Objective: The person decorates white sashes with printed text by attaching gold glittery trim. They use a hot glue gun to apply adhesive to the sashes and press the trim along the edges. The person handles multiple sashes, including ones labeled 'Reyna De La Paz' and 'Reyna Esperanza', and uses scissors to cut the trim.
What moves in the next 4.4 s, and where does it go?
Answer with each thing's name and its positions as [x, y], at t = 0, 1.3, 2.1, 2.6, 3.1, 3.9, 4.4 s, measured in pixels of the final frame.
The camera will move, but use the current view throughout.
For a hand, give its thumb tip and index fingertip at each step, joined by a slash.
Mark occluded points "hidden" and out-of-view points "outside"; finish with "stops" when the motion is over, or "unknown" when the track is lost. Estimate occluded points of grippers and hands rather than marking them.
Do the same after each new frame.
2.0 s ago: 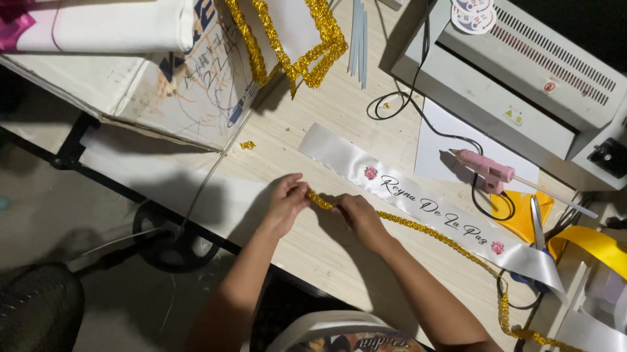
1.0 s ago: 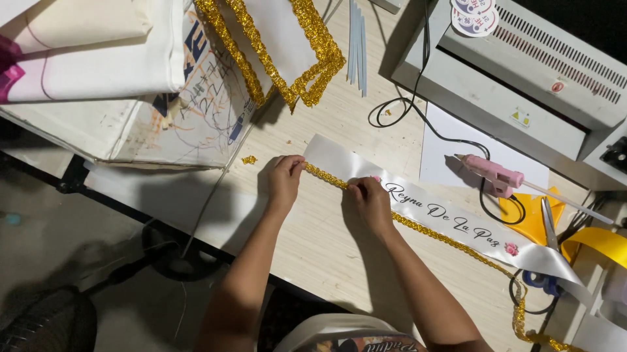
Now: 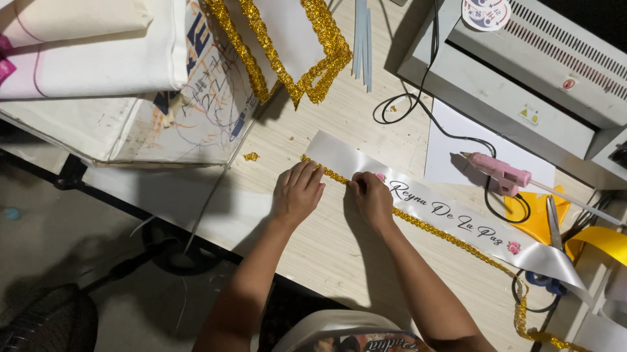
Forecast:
gold glittery trim: [421, 225] [420, 225] [418, 222] [412, 219] stops
right hand: [351, 182]/[356, 181] [347, 188]/[349, 180] [341, 190]/[343, 179] [328, 193]/[333, 178] stops

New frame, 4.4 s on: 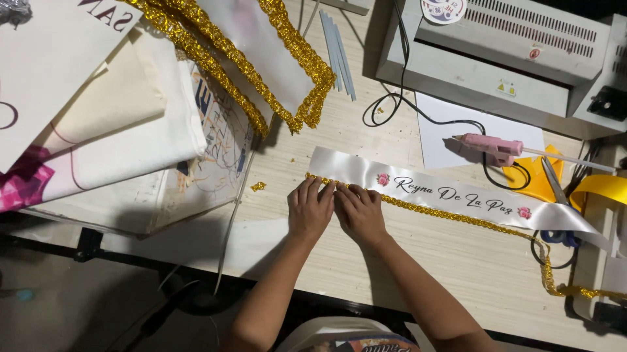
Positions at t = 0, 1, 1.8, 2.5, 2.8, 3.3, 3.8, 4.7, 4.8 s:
left hand: [332, 194]/[331, 181] [332, 196]/[332, 181] [332, 197]/[333, 184] [333, 199]/[332, 186] [332, 201]/[330, 186] [334, 203]/[332, 187] [323, 188]/[317, 182] [326, 158]/[318, 139] [326, 157]/[318, 137]
right hand: [336, 203]/[338, 189] [342, 203]/[344, 190] [349, 202]/[350, 187] [349, 203]/[350, 189] [364, 207]/[367, 193] [414, 215]/[420, 210] [416, 218]/[420, 210] [419, 214]/[424, 209] [419, 214]/[424, 209]

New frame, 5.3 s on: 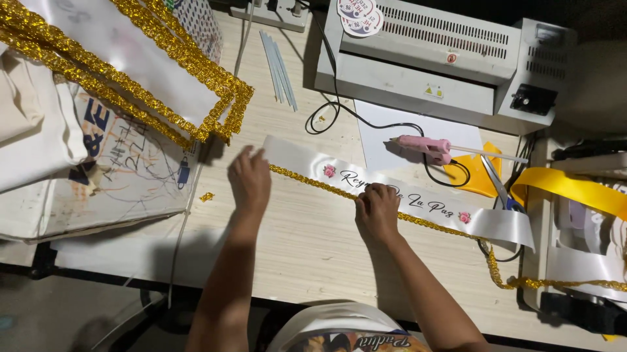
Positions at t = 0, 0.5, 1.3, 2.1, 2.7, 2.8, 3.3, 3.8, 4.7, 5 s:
gold glittery trim: [364, 200] [365, 206] [362, 240] [356, 228] [362, 212] [370, 216] [369, 234] [405, 252] [395, 289] [381, 264]
left hand: [264, 160]/[260, 151] [310, 192]/[310, 180] [326, 201]/[330, 203] [256, 192]/[256, 189] [380, 260]/[379, 238] [397, 285]/[404, 261] [424, 282]/[442, 263] [475, 291]/[477, 288] [348, 287]/[344, 284] [366, 257]/[367, 254]
right hand: [358, 202]/[363, 195] [374, 210]/[375, 203] [309, 224]/[315, 220] [471, 279]/[466, 269] [451, 258]/[460, 241] [466, 263]/[491, 233] [456, 277]/[460, 256] [498, 286]/[500, 270] outside [616, 259]/outside

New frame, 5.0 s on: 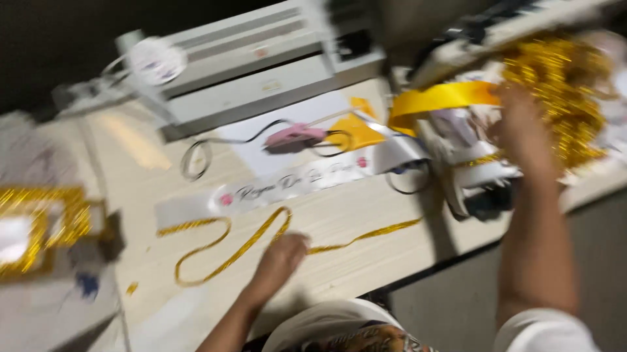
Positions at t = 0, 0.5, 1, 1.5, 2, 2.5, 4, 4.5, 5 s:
gold glittery trim: [318, 249] [287, 209] [297, 246] [303, 243] [302, 243] [294, 243] [281, 231] [279, 233] [286, 229]
pink hot glue gun: [297, 136] [297, 136] [297, 136] [287, 126] [296, 103] [254, 175] [220, 184] [219, 182] [210, 188]
left hand: [304, 251]/[305, 247] [233, 223]/[221, 219] [231, 219]/[218, 216] [223, 214]/[216, 211] [221, 211]/[215, 211] [222, 208]/[210, 212] [197, 209]/[201, 201] [203, 207]/[201, 208] [208, 203]/[204, 201]
right hand: [491, 132]/[494, 91] [252, 243]/[250, 233] [287, 176]/[286, 173] [308, 129]/[309, 122] [315, 123]/[313, 115] [275, 181]/[274, 175] [242, 184]/[243, 180] [241, 180]/[242, 175] [234, 186]/[235, 181]

